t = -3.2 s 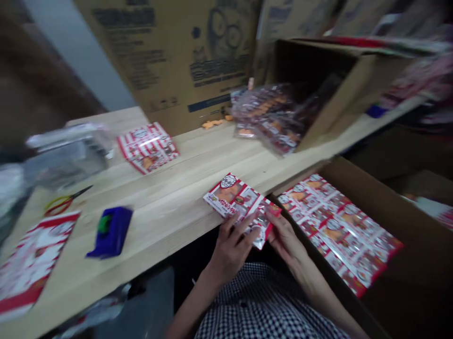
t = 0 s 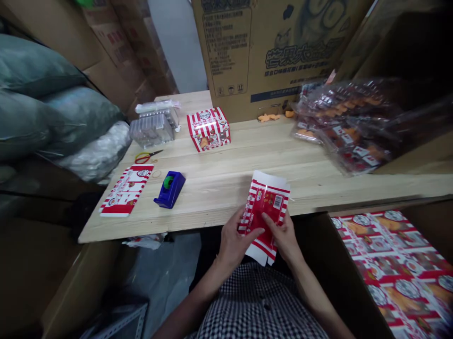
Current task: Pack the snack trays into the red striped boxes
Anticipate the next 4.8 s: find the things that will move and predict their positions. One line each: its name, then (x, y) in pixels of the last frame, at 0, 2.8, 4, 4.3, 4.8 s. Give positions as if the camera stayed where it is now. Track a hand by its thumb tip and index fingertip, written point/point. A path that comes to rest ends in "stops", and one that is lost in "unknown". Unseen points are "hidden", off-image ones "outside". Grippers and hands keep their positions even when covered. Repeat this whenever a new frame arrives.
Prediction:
red striped snack box: (264, 217) (264, 234) (245, 247) (243, 251) (242, 252)
left hand: (257, 227)/(246, 207) (240, 212)/(234, 194) (228, 214)/(230, 206) (228, 216)/(231, 218) (229, 210)/(226, 202)
right hand: (268, 213)/(273, 203) (268, 223)/(269, 214) (263, 220)/(263, 205) (261, 218)/(256, 215) (258, 213)/(261, 198)

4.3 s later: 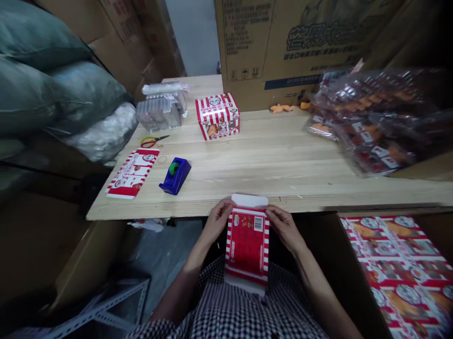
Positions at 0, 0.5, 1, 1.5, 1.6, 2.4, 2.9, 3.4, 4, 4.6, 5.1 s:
red striped snack box: (248, 243) (247, 242) (247, 243) (250, 250) (251, 249) (252, 248) (252, 246) (254, 248) (254, 251) (252, 253) (238, 244)
left hand: (233, 207)/(235, 209) (235, 201)/(231, 192) (238, 203)/(243, 197) (241, 210)/(248, 210) (242, 210)/(249, 207) (247, 209)/(248, 210) (248, 208)/(250, 210) (249, 214)/(254, 213) (244, 225)/(253, 212) (240, 225)/(250, 215) (223, 216)/(230, 204)
right hand: (267, 211)/(261, 209) (265, 207)/(268, 191) (263, 204)/(259, 200) (267, 214)/(265, 216) (265, 214)/(261, 208) (262, 211)/(256, 209) (264, 209)/(257, 210) (266, 212)/(260, 213) (269, 220)/(260, 213) (267, 225)/(260, 217) (251, 223)/(246, 216)

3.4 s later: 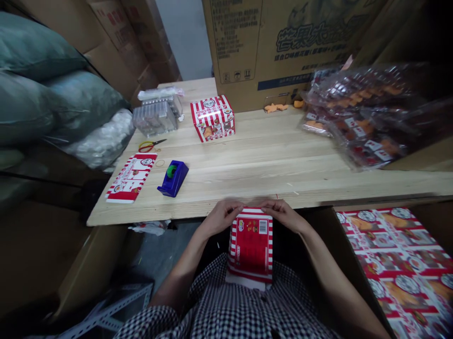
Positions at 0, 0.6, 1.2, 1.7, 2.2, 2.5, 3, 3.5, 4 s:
red striped snack box: (251, 245) (250, 249) (246, 250) (217, 243) (225, 249) (227, 249) (205, 227) hidden hidden
left hand: (245, 212)/(251, 211) (241, 223)/(250, 210) (238, 223)/(247, 213) (220, 214)/(226, 202) (167, 183)/(163, 187) (159, 184)/(161, 187) (166, 197)/(165, 199) (233, 205)/(218, 185) (236, 205)/(228, 189)
right hand: (263, 209)/(256, 210) (265, 217)/(256, 211) (264, 222)/(257, 215) (248, 220)/(242, 214) (258, 217)/(255, 209) (262, 216)/(260, 206) (262, 208)/(262, 199) (255, 222)/(245, 215) (262, 217)/(254, 211)

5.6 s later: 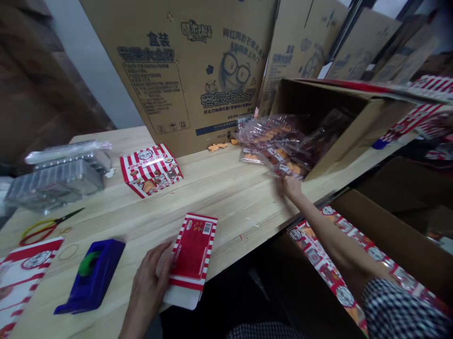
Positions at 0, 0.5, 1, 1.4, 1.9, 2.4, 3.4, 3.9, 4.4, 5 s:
red striped snack box: (192, 256) (175, 297) (175, 297) (175, 297) (175, 280) (186, 298) (193, 298) (196, 299) (193, 301) (176, 333)
clear wrapped snack tray: (287, 164) (231, 219) (247, 202) (211, 196) outside outside outside outside outside (147, 325)
left hand: (172, 255)/(171, 243) (230, 227)/(231, 221) (235, 221)/(223, 192) (198, 201)/(197, 199) outside outside outside outside (165, 310)/(165, 286) (167, 290)/(179, 273)
right hand: (279, 181)/(281, 177) (233, 239)/(228, 223) (252, 200)/(245, 198) (256, 205)/(252, 189) (214, 263)/(163, 263) (214, 304)/(177, 275) (210, 307)/(184, 274) (207, 303)/(185, 269) (209, 301)/(185, 271) (198, 309)/(182, 263)

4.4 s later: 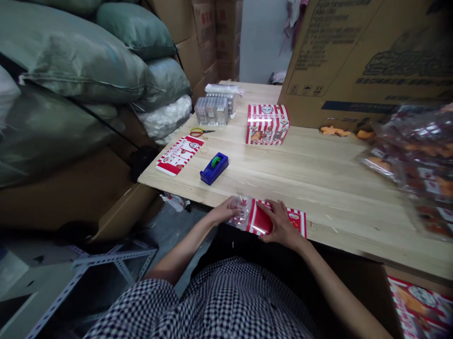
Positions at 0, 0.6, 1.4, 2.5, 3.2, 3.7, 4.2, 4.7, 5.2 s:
red striped snack box: (275, 220) (288, 220) (302, 260) (282, 251) (282, 259) (278, 253) (279, 256) (279, 257) (282, 259)
clear wrapped snack tray: (242, 213) (257, 204) (288, 230) (273, 229) hidden hidden hidden hidden hidden
left hand: (244, 212)/(243, 202) (258, 202)/(268, 200) (281, 235)/(284, 223) (263, 226)/(266, 220) (261, 233)/(270, 227) (261, 225)/(268, 226) (268, 224)/(272, 223) (263, 227)/(270, 226) (265, 239)/(276, 231)
right hand: (263, 234)/(259, 204) (262, 229)/(274, 196) (315, 238)/(301, 230) (292, 237)/(284, 228) (295, 242)/(286, 235) (287, 238)/(281, 235) (286, 231)/(278, 227) (286, 236)/(279, 231) (291, 246)/(283, 235)

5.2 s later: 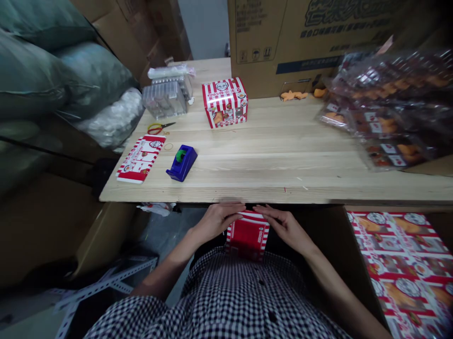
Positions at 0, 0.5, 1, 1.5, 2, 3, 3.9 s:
red striped snack box: (248, 234) (247, 233) (246, 233) (247, 231) (248, 233) (245, 235) (248, 217)
left hand: (240, 219)/(249, 208) (244, 219)/(254, 210) (252, 216)/(262, 207) (245, 213)/(253, 205) (195, 178)/(186, 167) (171, 179)/(172, 184) (248, 208)/(237, 194)
right hand: (264, 217)/(256, 209) (262, 220)/(254, 210) (263, 217)/(259, 205) (265, 216)/(264, 214) (258, 214)/(252, 210) (256, 218)/(251, 213) (258, 217)/(249, 206)

